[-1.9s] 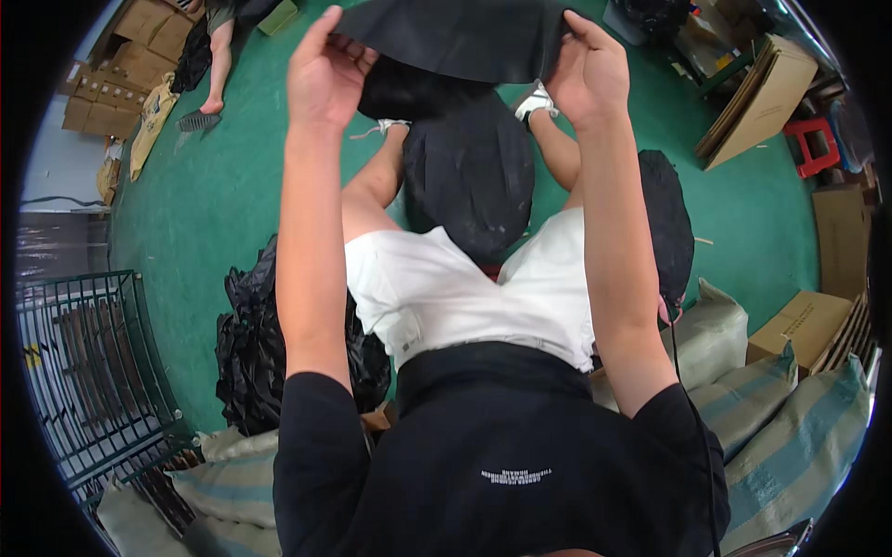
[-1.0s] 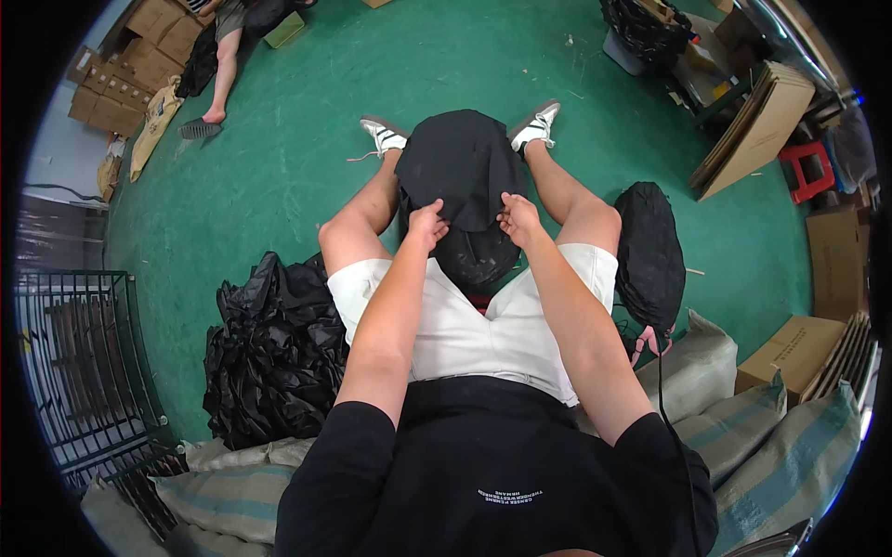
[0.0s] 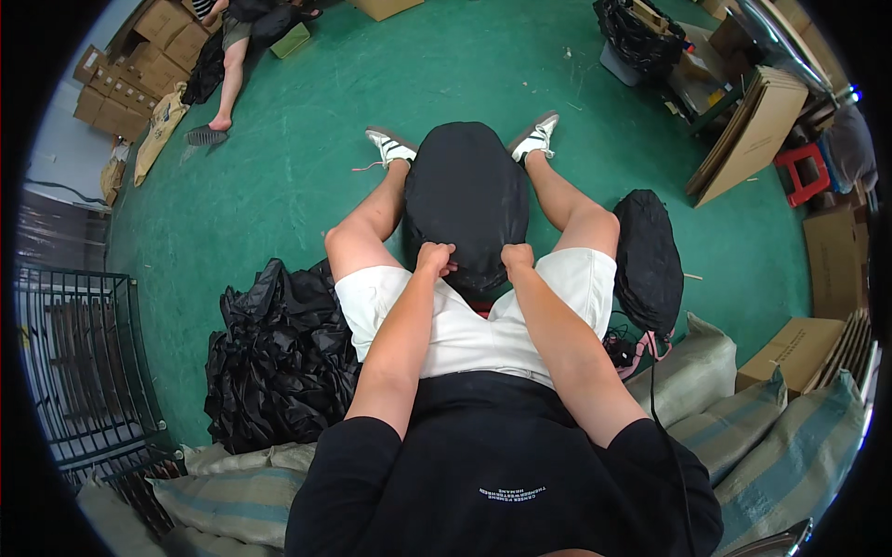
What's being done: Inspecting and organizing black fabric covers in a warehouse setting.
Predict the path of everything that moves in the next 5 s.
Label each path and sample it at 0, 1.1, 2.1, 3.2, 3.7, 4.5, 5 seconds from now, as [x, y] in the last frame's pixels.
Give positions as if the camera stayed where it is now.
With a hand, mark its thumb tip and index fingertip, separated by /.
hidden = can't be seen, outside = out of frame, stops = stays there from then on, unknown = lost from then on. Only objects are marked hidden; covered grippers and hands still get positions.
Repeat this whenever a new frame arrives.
black fabric cover: [466, 198] [452, 203] [513, 186] stops
black fabric cover: hidden hidden [365, 333] [431, 239] [478, 227] [439, 237] [437, 257]
left hand: [454, 245]/[453, 253] [479, 288]/[474, 290] [376, 347]/[369, 347] [468, 294]/[471, 298] [463, 267]/[450, 252] [333, 233]/[350, 213] [338, 231]/[364, 223]
right hand: [509, 251]/[509, 253] [483, 283]/[487, 286] [497, 281]/[498, 288] [496, 241]/[475, 247] [541, 206]/[500, 205] [507, 238]/[492, 209] [507, 238]/[483, 219]

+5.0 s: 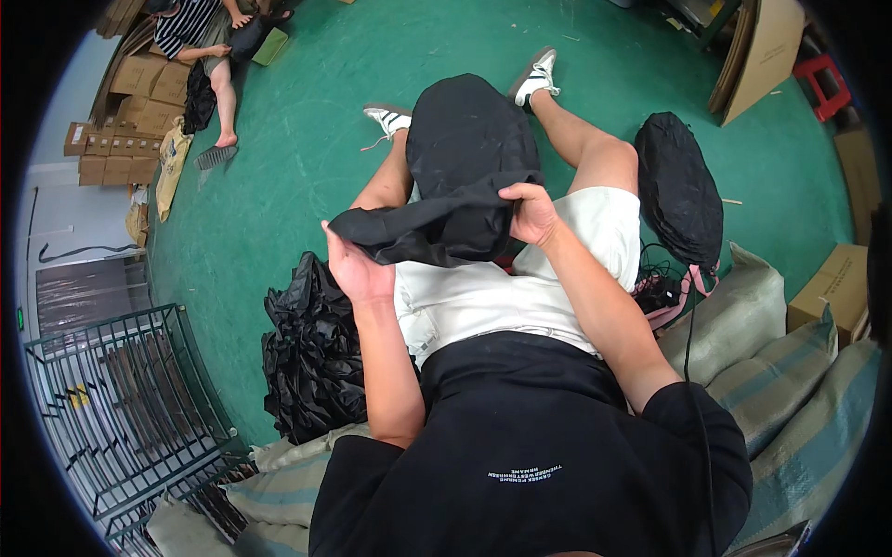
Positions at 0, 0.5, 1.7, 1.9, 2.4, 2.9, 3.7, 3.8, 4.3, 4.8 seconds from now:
black fabric cover: [435, 226] [502, 199] [388, 244] [395, 252] [431, 267] [428, 253] [457, 220] [447, 230] [436, 189] [462, 188]
left hand: [331, 224]/[352, 210] [450, 219]/[466, 213] [295, 256]/[317, 217] [312, 259]/[340, 227] [395, 249]/[403, 273] [357, 244]/[368, 258] [353, 216]/[368, 202] [322, 231]/[348, 207] [341, 232]/[352, 198] [376, 219]/[392, 177]
right hand: [505, 190]/[479, 175] [523, 219]/[487, 180] [501, 175]/[497, 185] [509, 171]/[510, 179] [447, 233]/[438, 193] [495, 182]/[481, 201] [558, 168]/[529, 154] [561, 165]/[536, 157] [606, 154]/[538, 132] [558, 154]/[538, 125]

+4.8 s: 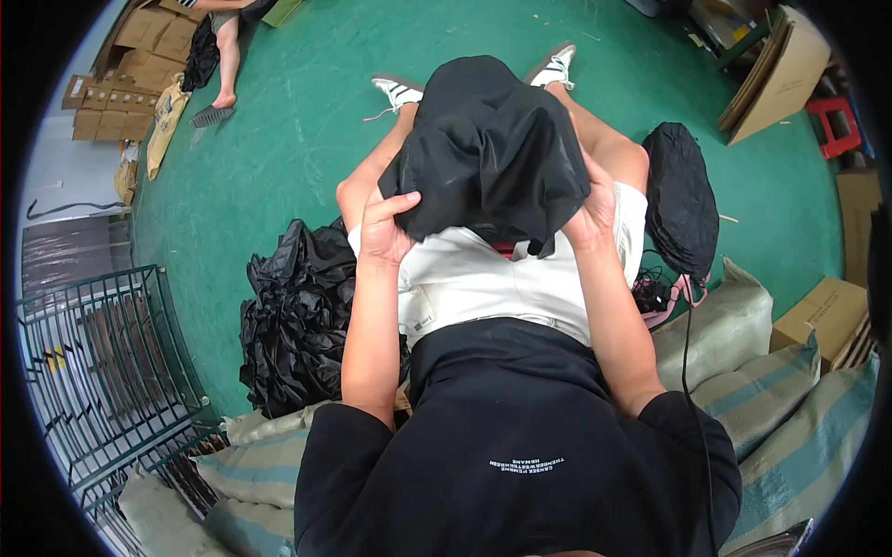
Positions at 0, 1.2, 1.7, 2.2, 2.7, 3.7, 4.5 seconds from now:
black fabric cover: [485, 164] [455, 191] [451, 196] [497, 218] [506, 206] [483, 116] [492, 119]
left hand: [390, 184]/[411, 143] [408, 257]/[424, 169] [413, 251]/[417, 144] [384, 207]/[402, 186] [411, 198]/[413, 171] [438, 145]/[441, 144] [466, 170]/[464, 175]
right hand: [586, 145]/[570, 114] [543, 152]/[527, 162] [508, 187]/[489, 180] [624, 169]/[602, 131] [623, 162]/[600, 144] [528, 126]/[529, 126] [554, 138]/[555, 146]

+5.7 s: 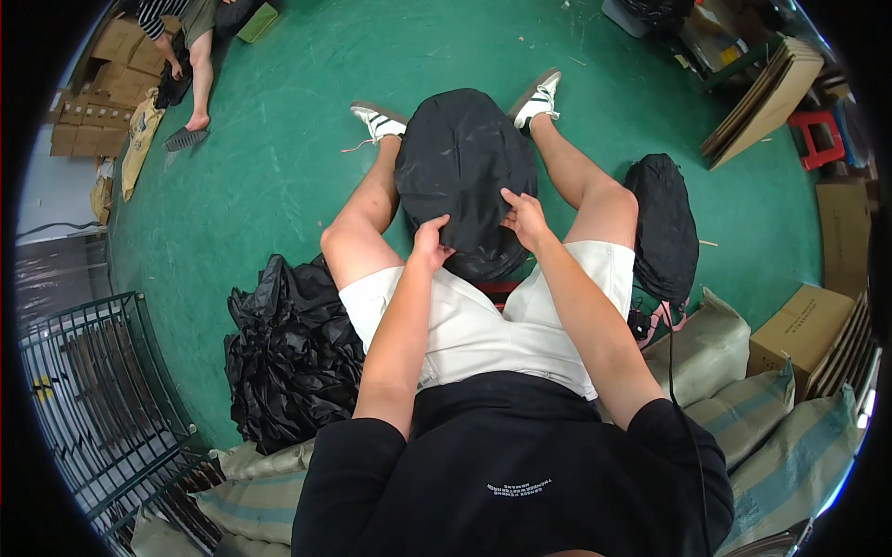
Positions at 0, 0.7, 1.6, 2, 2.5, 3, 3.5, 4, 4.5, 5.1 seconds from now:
black fabric cover: hidden hidden hidden hidden hidden [322, 306] [322, 306] [329, 298] [281, 298] [530, 251]
left hand: [447, 216]/[450, 221] [459, 238]/[459, 254] [471, 193]/[469, 190] [505, 254]/[488, 214] [513, 284]/[509, 280] [344, 318]/[346, 315] [335, 319]/[346, 313] [332, 319]/[346, 311] [281, 324]/[290, 296] [478, 320]/[482, 303]
right hand: [506, 189]/[502, 193] [522, 209]/[526, 219] [486, 248]/[489, 238] [505, 218]/[507, 212] [504, 233]/[504, 226] [501, 229]/[502, 226] [510, 236]/[511, 234] [514, 237]/[514, 235] [496, 231]/[496, 231] [519, 265]/[512, 230]

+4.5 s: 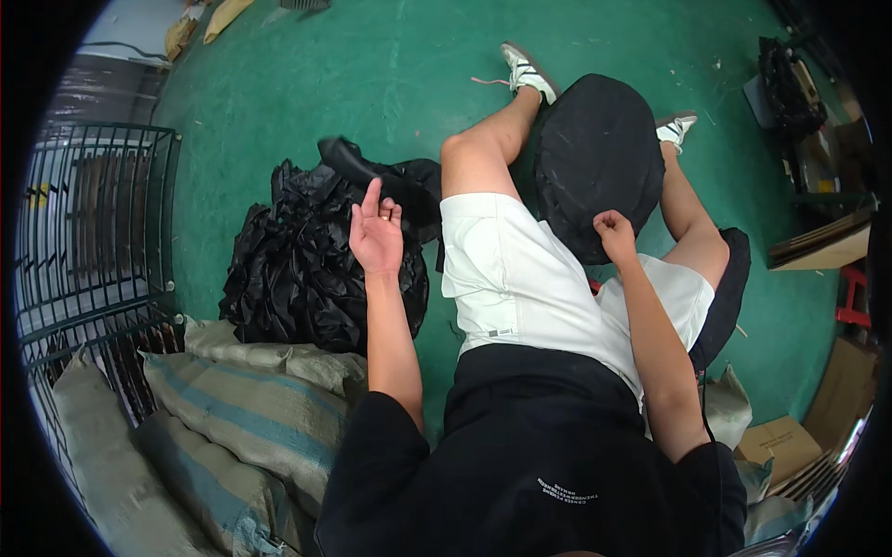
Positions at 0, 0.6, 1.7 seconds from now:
black fabric cover: [379, 175] [681, 245] [640, 253]
left hand: [352, 207]/[375, 183] [601, 287]/[611, 273] [572, 217]/[578, 216]
right hand: [597, 221]/[595, 222] [645, 255]/[650, 223] [660, 243]/[665, 232]

